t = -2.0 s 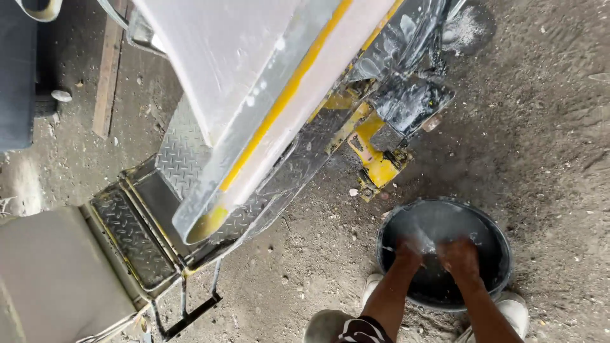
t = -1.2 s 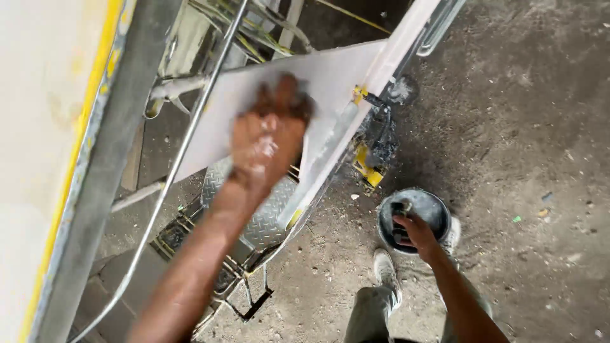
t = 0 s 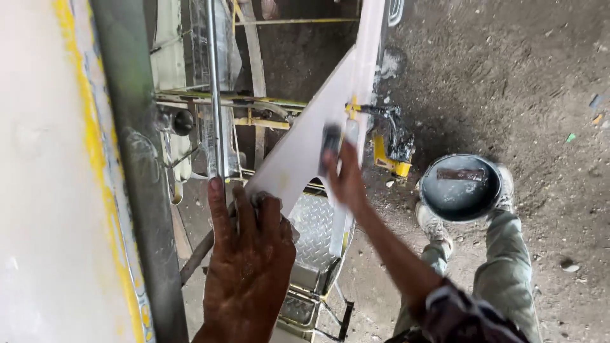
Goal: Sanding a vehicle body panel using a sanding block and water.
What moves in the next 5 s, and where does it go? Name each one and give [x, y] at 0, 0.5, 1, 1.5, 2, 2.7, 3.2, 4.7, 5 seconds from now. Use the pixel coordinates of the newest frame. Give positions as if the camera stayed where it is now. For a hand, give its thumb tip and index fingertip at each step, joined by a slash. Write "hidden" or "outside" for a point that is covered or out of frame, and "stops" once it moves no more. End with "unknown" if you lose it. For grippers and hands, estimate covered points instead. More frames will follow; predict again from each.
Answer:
black sanding block with sandpaper: [330, 149] [328, 156] [346, 79] [327, 130] [328, 174] [335, 189] [335, 164] [337, 190] [341, 177]
wet gray rag: [272, 212] [291, 224] hidden hidden hidden [288, 229] [289, 225] hidden hidden
left hand: [271, 232]/[263, 215] [279, 229]/[267, 215] [275, 239]/[270, 226] [278, 243]/[273, 221] [280, 248]/[274, 230] [280, 247]/[271, 240] [279, 250]/[267, 238] [275, 242]/[254, 223] [276, 245]/[260, 219]
right hand: [328, 155]/[330, 142] [326, 168]/[334, 145] [342, 84]/[344, 81] [322, 146]/[335, 122] [326, 186]/[331, 162] [334, 187]/[337, 172] [335, 173]/[340, 155] [340, 192]/[341, 178] [341, 186]/[335, 180]

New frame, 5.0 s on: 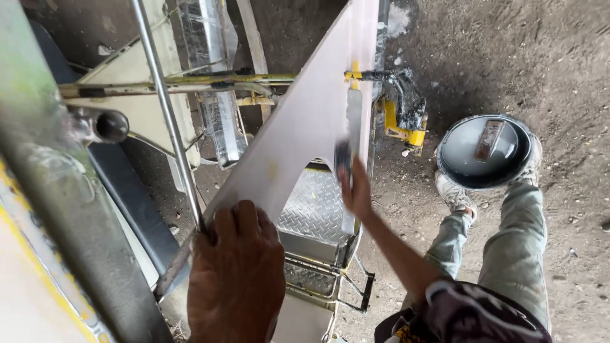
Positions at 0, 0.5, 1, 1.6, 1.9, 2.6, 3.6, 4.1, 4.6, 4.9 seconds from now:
black sanding block with sandpaper: [342, 160] [342, 168] [343, 112] [343, 166] [347, 109] [344, 111] [343, 159] [341, 176] [344, 134] [343, 174]
left hand: [264, 245]/[247, 217] [265, 242]/[246, 219] [263, 254]/[243, 247] [267, 249]/[245, 227] [269, 253]/[253, 233] [264, 247]/[262, 205] [274, 243]/[264, 202] [274, 244]/[265, 204] [271, 244]/[264, 205] [269, 242]/[257, 214]
right hand: [343, 170]/[337, 163] [342, 175]/[343, 156] [344, 124]/[339, 121] [342, 177]/[347, 160] [347, 121]/[340, 119] [342, 120]/[342, 108] [342, 170]/[339, 156] [342, 177]/[345, 158] [342, 143]/[346, 122] [342, 173]/[343, 156]

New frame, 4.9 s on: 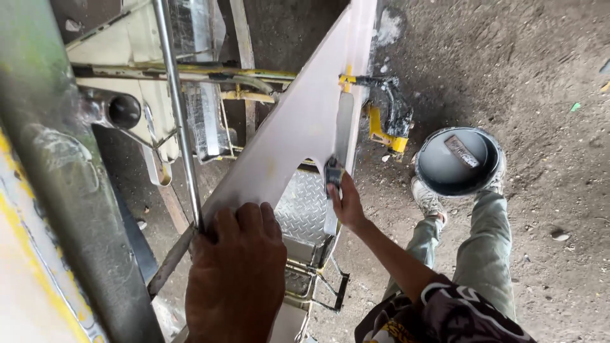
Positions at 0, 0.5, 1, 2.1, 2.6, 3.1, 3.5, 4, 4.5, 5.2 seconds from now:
black sanding block with sandpaper: [334, 176] [342, 117] [335, 120] [331, 123] [320, 143] [339, 108] [333, 125] [337, 133] [341, 141] [339, 135]
wet gray rag: hidden hidden [275, 181] [271, 137] [257, 136] [259, 135] [260, 139] [266, 130] [264, 128] [265, 123]
left hand: [267, 242]/[254, 213] [270, 245]/[264, 235] [289, 212]/[279, 196] [279, 175]/[282, 169] [268, 197]/[269, 191] [274, 197]/[271, 188] [287, 189]/[280, 183] [298, 199]/[276, 165] [292, 198]/[280, 169] [290, 193]/[285, 163]
right hand: [333, 175]/[334, 158] [337, 123]/[334, 119] [333, 124]/[330, 121] [326, 127]/[327, 127] [321, 148]/[327, 125] [334, 109]/[344, 102] [324, 128]/[328, 123] [311, 173]/[315, 153] [330, 141]/[328, 133] [327, 141]/[329, 124]

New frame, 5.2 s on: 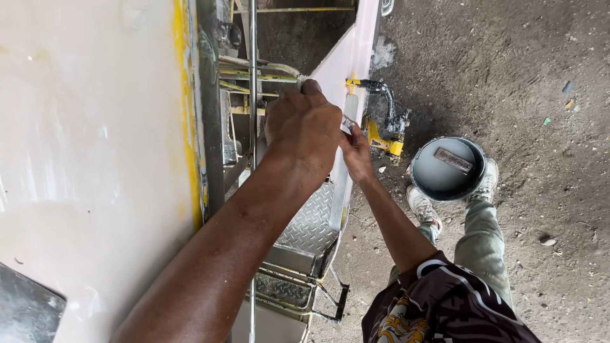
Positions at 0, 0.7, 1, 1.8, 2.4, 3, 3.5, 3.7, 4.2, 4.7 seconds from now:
black sanding block with sandpaper: [348, 127] [344, 132] [339, 128] [336, 129] [328, 140] [331, 152] [341, 138] [342, 136] [344, 130] [333, 151]
left hand: [320, 145]/[315, 122] [315, 146]/[315, 126] [313, 139]/[313, 127] [311, 146]/[315, 141] [314, 144]/[310, 142] [315, 147]/[311, 139] [323, 144]/[313, 133] [325, 142]/[319, 128] [322, 135]/[316, 128] [318, 134]/[321, 120]
right hand: [338, 131]/[339, 118] [322, 142]/[333, 122] [320, 139]/[336, 114] [336, 126]/[339, 122] [320, 144]/[331, 133] [320, 149]/[328, 136] [332, 133]/[333, 125] [318, 152]/[326, 138] [328, 125]/[335, 122] [322, 146]/[331, 138]

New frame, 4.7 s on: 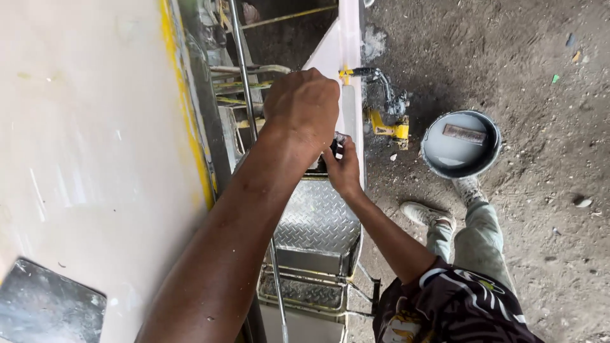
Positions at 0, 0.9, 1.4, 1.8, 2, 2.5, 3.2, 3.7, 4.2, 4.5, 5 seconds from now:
black sanding block with sandpaper: [337, 146] [339, 136] [343, 147] [341, 139] [339, 137] [314, 175] [337, 148] [327, 157] [328, 154] [340, 151] [339, 127]
right hand: [326, 143]/[333, 134] [325, 141]/[331, 136] [335, 148]/[339, 144] [334, 141]/[338, 132] [328, 141]/[334, 132] [315, 167]/[322, 144] [325, 149]/[327, 139] [324, 156]/[330, 138] [316, 152]/[321, 134] [334, 152]/[339, 142] [329, 127]/[336, 108]

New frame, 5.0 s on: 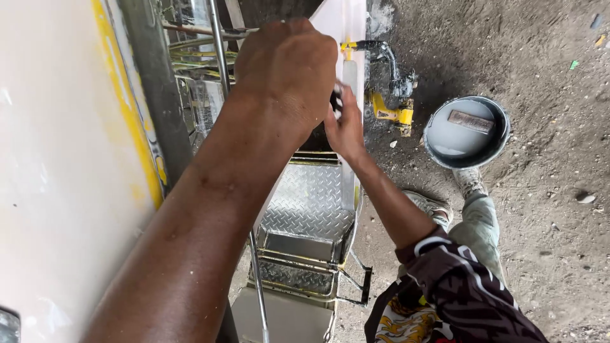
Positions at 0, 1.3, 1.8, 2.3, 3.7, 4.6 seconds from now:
black sanding block with sandpaper: [336, 101] [288, 191] [315, 152] [336, 93] [313, 78] hidden
wet gray rag: hidden [272, 3] [279, 12] [277, 11] [267, 33] [270, 31]
left hand: [311, 85]/[309, 75] [295, 65]/[297, 56] [303, 82]/[296, 60] [295, 90]/[291, 70] [292, 106]/[292, 89] [293, 95]/[294, 78]
right hand: [325, 101]/[333, 78] [295, 186]/[299, 156] [303, 155]/[312, 140] [324, 102]/[329, 92] [305, 103]/[315, 64] [302, 132]/[314, 89]

